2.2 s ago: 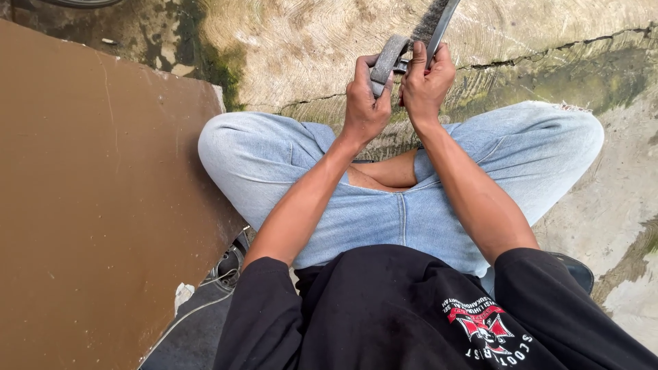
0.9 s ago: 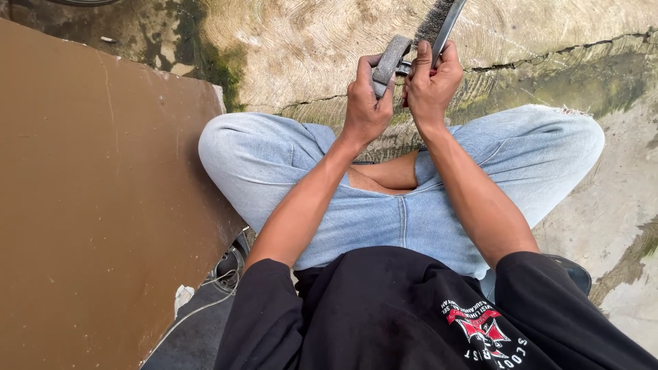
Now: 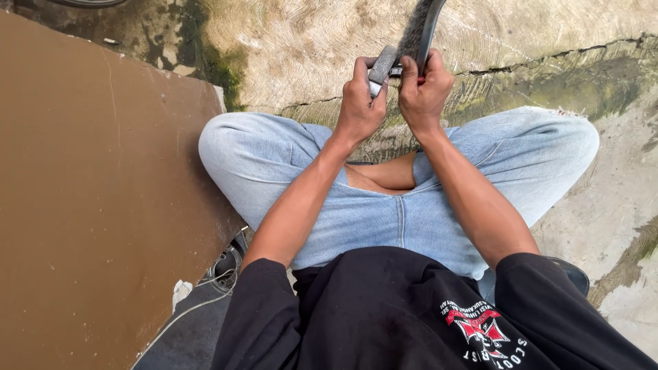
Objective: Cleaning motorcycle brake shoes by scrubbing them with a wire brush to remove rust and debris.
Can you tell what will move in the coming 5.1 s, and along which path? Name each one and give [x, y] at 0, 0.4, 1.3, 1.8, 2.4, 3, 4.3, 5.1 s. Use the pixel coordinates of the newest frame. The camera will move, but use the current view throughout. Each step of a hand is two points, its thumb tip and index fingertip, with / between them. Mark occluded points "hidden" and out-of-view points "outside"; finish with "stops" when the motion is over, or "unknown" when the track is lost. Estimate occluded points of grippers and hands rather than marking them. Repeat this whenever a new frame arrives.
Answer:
left hand: [386, 82]/[382, 64] [385, 78]/[380, 63] [384, 77]/[379, 66] [383, 77]/[380, 65] [376, 71]/[373, 58] [379, 73]/[377, 62] [387, 80]/[381, 63] [386, 79]/[380, 64]

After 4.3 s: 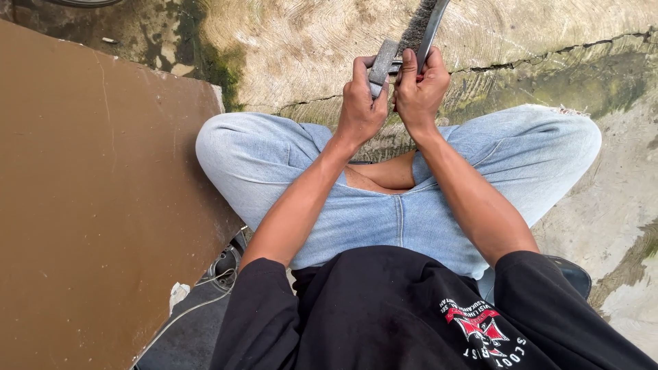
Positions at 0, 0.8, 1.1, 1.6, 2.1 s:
curved gray brake shoe assembly: [386, 64] [382, 66] [379, 68] [372, 69] [374, 71]
wire brush with red handle: [423, 38] [419, 39] [413, 42] [399, 46] [398, 47]
right hand: [404, 51]/[404, 64] [400, 53]/[400, 58] [395, 58]/[395, 65] [385, 69]/[386, 74] [387, 70]/[389, 71]

